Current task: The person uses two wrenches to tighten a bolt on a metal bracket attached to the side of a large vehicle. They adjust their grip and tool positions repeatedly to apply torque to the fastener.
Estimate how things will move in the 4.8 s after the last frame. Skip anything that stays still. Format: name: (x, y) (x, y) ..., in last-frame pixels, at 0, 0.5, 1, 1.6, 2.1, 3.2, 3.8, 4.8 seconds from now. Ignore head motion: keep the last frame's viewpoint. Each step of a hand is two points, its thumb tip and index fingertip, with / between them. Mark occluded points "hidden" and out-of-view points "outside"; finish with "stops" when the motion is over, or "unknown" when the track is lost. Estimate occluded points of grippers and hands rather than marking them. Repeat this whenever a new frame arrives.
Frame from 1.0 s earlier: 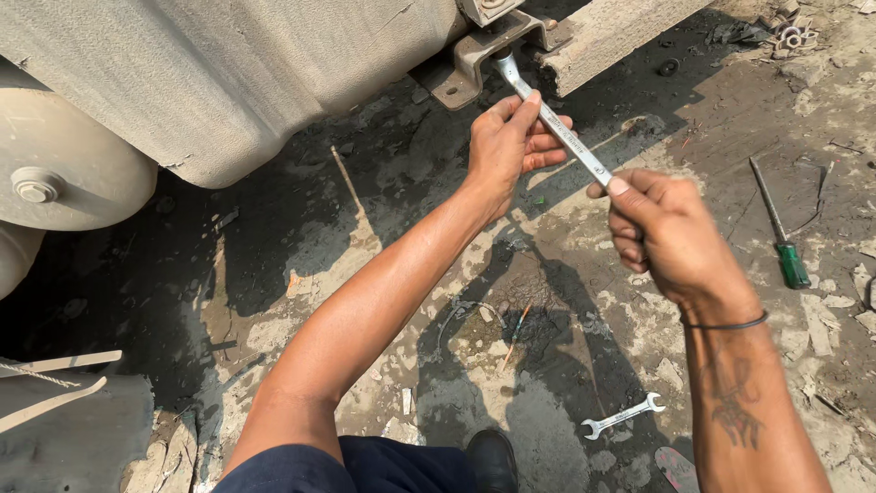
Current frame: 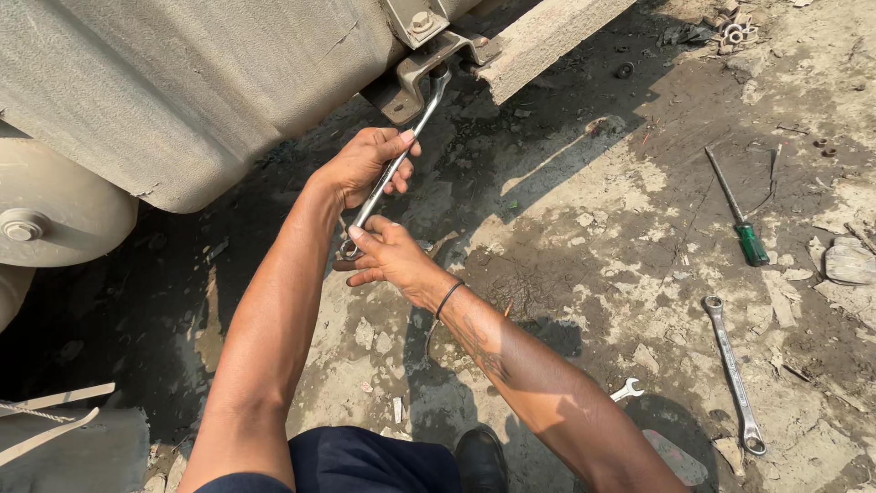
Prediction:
silver double-ended ring wrench: (397, 162) (418, 222) (533, 133) (541, 132) (399, 167) (441, 196) (539, 110) (507, 153)
left hand: (412, 133)/(418, 154) (443, 186)/(443, 203) (498, 106)/(515, 131) (498, 110)/(523, 124) (428, 153)/(421, 177) (446, 181)/(454, 189) (513, 97)/(532, 111) (539, 130)/(531, 130)
right hand: (357, 231)/(351, 237) (384, 255)/(374, 258) (579, 157)/(597, 190) (591, 137)/(585, 177) (338, 214)/(343, 216) (427, 252)/(420, 260) (584, 118)/(618, 142) (550, 184)/(534, 213)

